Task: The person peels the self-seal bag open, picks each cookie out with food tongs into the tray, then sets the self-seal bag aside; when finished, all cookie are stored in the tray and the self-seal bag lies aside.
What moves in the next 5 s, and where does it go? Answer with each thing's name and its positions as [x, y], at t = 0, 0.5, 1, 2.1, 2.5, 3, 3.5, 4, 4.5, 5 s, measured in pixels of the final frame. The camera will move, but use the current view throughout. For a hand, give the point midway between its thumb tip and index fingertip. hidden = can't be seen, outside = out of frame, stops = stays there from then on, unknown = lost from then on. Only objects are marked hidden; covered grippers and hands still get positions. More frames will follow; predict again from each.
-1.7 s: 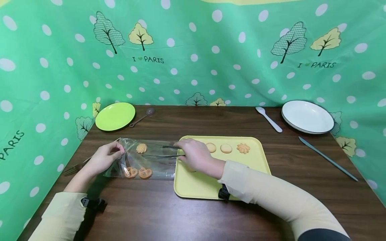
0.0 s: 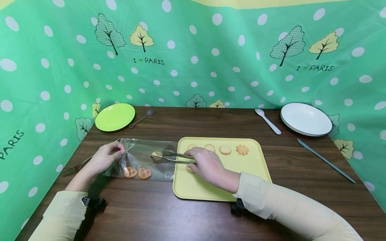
metal food tongs: [180, 158] [182, 154] [182, 152] [204, 159] [232, 168] [224, 165] [182, 163] [169, 166] [166, 165] [163, 165]
round swirl cookie: [156, 157] [161, 153] [162, 152] [179, 156] [207, 164] stops
right hand: [192, 160] [193, 156] [194, 154] [217, 160] [247, 173] [239, 169] [196, 165] [183, 167] [180, 165] [176, 165]

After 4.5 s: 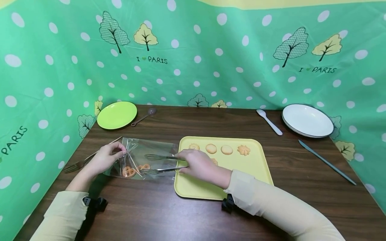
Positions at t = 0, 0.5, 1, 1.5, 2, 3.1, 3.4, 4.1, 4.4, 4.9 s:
metal food tongs: [168, 164] [165, 164] [174, 160] [177, 159] [172, 159] [195, 157] [231, 162] [252, 165] [220, 161] [178, 161]
pretzel-shaped cookie: [144, 169] [144, 168] [150, 163] [153, 159] [149, 163] [171, 160] [204, 160] [230, 162] stops
right hand: [182, 164] [178, 164] [186, 160] [189, 162] [185, 158] [210, 158] [247, 164] [269, 169] [237, 163] [192, 161]

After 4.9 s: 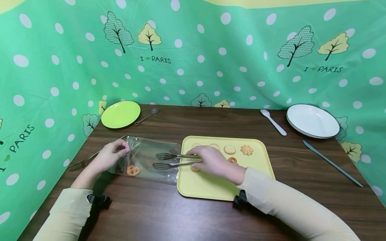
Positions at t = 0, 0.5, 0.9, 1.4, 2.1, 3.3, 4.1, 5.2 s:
metal food tongs: [181, 161] [162, 160] [161, 159] [163, 159] [154, 158] [176, 156] [246, 158] [295, 159]
pretzel-shaped cookie: [133, 171] [133, 171] [133, 171] [134, 165] [134, 164] [154, 159] [215, 155] [249, 164]
right hand: [194, 161] [176, 160] [177, 160] [177, 159] [167, 157] [190, 154] [263, 162] [313, 167]

